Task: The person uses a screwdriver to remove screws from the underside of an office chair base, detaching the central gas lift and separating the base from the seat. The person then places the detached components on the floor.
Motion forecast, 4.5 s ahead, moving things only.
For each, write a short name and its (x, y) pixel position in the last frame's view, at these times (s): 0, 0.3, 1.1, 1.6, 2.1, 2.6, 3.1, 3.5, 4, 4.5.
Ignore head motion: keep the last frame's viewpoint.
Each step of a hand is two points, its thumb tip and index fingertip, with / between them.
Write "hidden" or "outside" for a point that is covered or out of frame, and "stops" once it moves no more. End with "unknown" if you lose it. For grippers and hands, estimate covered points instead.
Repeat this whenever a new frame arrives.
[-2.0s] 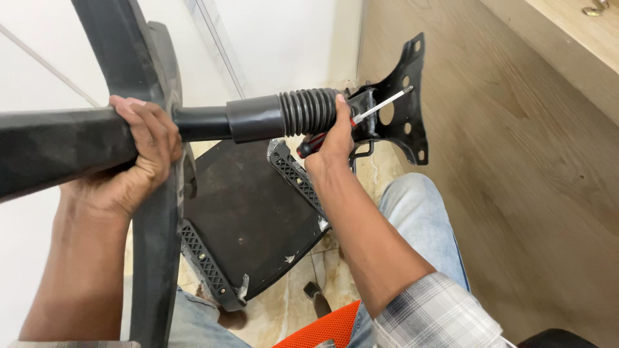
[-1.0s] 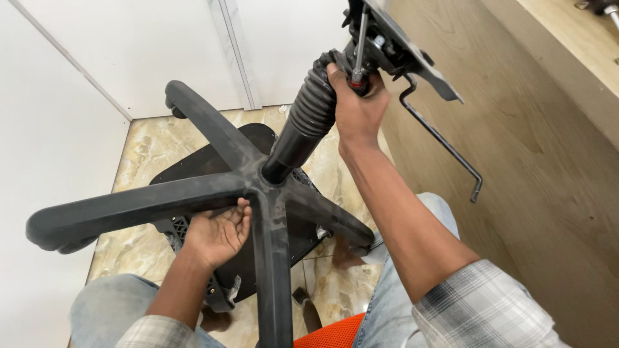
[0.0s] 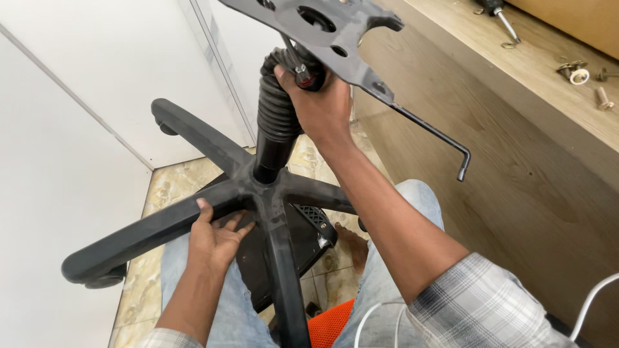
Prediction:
black five-leg chair base with gas lift and mounting plate: (271, 159) (276, 159) (288, 159) (284, 157) (287, 156) (278, 159) (303, 162) (301, 177) stops
screwdriver with red and black handle: (303, 74) (322, 76) (352, 81) (349, 80) (358, 84) hidden hidden hidden hidden hidden
left hand: (201, 196)/(224, 201) (200, 189)/(225, 199) (212, 188)/(230, 199) (210, 185)/(228, 196) (211, 180)/(225, 195) (225, 167)/(231, 176) (249, 159)/(249, 157) (263, 119)/(255, 114) (270, 163)/(259, 152) (269, 162)/(259, 152)
right hand: (281, 68)/(298, 59) (298, 73)/(310, 61) (329, 79)/(341, 70) (327, 76)/(337, 69) (336, 80)/(348, 72) (299, 104)/(307, 95) (300, 114)/(315, 118) (293, 146)/(310, 136) (291, 168)/(301, 159) (295, 168)/(300, 165)

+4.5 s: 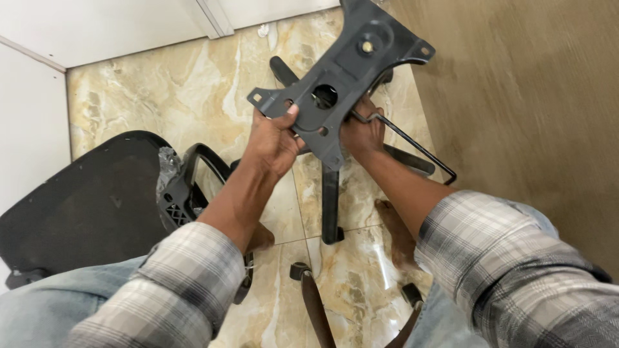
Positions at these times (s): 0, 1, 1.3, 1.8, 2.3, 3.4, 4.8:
black five-leg chair base with gas lift and mounting plate: (332, 121) (359, 116) stops
screwdriver with red and black handle: hidden (360, 200) (354, 212) (217, 298) (144, 254) (219, 181) (263, 156)
black chair seat with armrests: (102, 213) (102, 213) (102, 213) (102, 213) (102, 213) (120, 232) (118, 190)
left hand: (295, 115)/(277, 96) (271, 205)/(274, 191) (233, 248)/(238, 229) (116, 316)/(125, 285) (56, 298)/(67, 278) (53, 277)/(50, 301) (65, 226)/(71, 221)
right hand: (333, 117)/(340, 110) (345, 220)/(361, 222) (330, 231)/(350, 241) (207, 328)/(234, 325) (133, 276)/(161, 271) (199, 190)/(242, 158) (216, 118)/(224, 131)

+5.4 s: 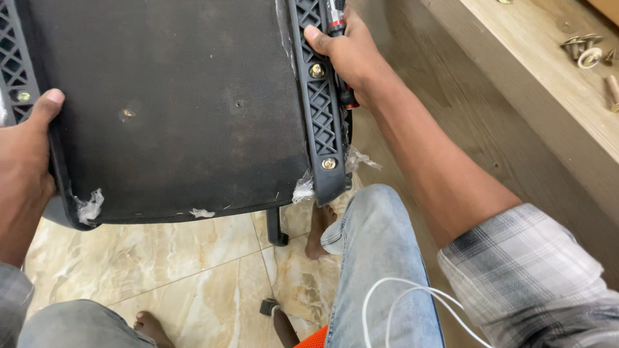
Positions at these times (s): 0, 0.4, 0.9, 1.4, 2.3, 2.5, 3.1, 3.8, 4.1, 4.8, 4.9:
screwdriver with red and black handle: (337, 27) (343, 22) (318, 49) (273, 42) (237, 46) (229, 48) (130, 144) (216, 195) (103, 258) (191, 252) (282, 172)
black chair seat with armrests: (179, 77) (205, 64) (176, 44) (122, 57) (69, 44) (57, 58) outside (58, 330) stops
left hand: (57, 95)/(51, 104) (95, 78)/(85, 95) (29, 40)/(13, 59) outside outside outside (136, 175)/(101, 160) outside (18, 255)/(47, 236) (108, 254)/(132, 236) (102, 251)/(118, 230)
right hand: (309, 29)/(318, 17) (325, 28)/(332, 27) (299, 44)/(304, 45) (253, 42)/(265, 33) (214, 46)/(236, 15) (209, 53)/(228, 24) (121, 149)/(115, 118) (196, 219)/(207, 194) (92, 292)/(90, 252) (220, 276)/(225, 256) (287, 193)/(296, 191)

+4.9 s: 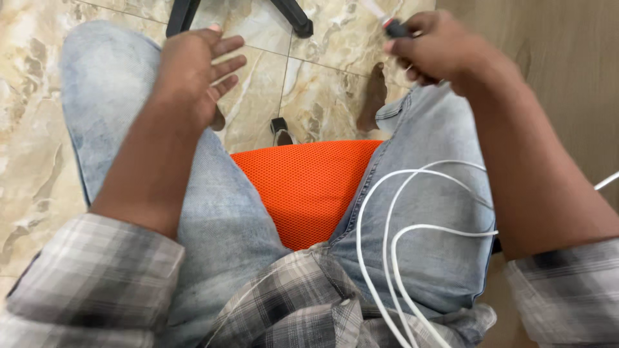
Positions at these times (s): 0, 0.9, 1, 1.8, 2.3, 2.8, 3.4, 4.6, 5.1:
screwdriver with red and black handle: (390, 26) outside outside outside outside outside outside outside outside
left hand: (216, 33)/(223, 31) outside outside outside outside outside outside outside outside
right hand: (385, 49)/(390, 55) (401, 13)/(401, 27) (400, 9)/(400, 22) outside outside outside outside outside (363, 10)/outside

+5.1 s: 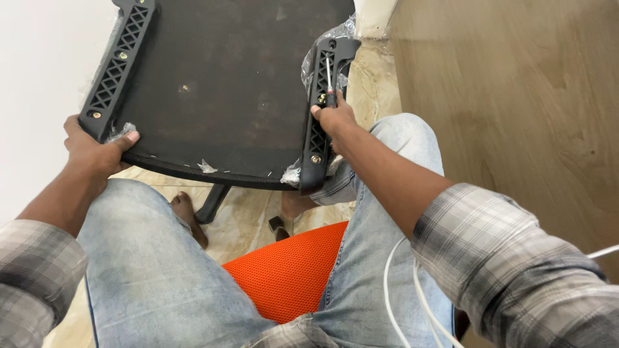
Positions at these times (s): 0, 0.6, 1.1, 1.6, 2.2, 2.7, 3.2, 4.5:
screwdriver with red and black handle: (330, 93) (342, 115) (384, 91) (364, 84) (359, 92) (372, 121) (361, 123) (205, 152)
black chair seat with armrests: (227, 77) (221, 85) (242, 97) (241, 75) (233, 84) (224, 99) (233, 101) (228, 108)
left hand: (135, 140)/(84, 120) (162, 132)/(100, 137) (162, 140)/(122, 168) (148, 131)/(139, 159) (138, 132)/(125, 152) (130, 141)/(113, 159) (218, 157)/(214, 144) (219, 182)/(210, 174)
right hand: (313, 111)/(335, 90) (334, 139)/(335, 130) (369, 103)/(377, 97) (349, 89)/(351, 94) (338, 103)/(342, 103) (355, 131)/(364, 134) (349, 136)/(371, 113) (201, 154)/(192, 120)

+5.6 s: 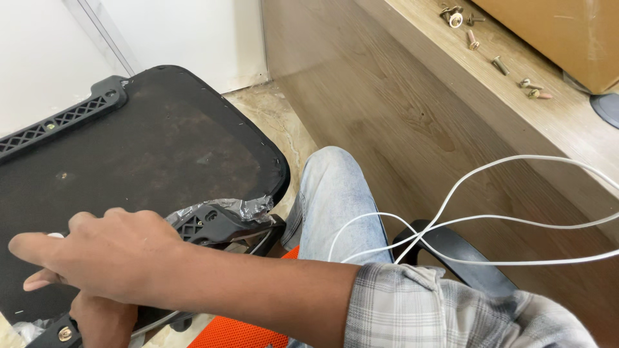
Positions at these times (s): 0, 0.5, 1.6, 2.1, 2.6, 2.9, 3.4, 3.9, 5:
screwdriver with red and black handle: (55, 238) (30, 241) hidden hidden hidden hidden hidden hidden hidden
left hand: (117, 277)/(112, 271) (111, 273)/(104, 254) (67, 301)/(45, 275) (57, 300)/(37, 283) (81, 290)/(57, 283) (131, 273)/(102, 245) (123, 268)/(88, 241) (73, 289)/(47, 264) (71, 286)/(52, 259)
right hand: (47, 279)/(35, 255) (24, 283)/outside (17, 304)/outside (17, 326)/outside (22, 318)/outside (7, 315)/outside (2, 313)/outside (11, 301)/outside (25, 295)/outside

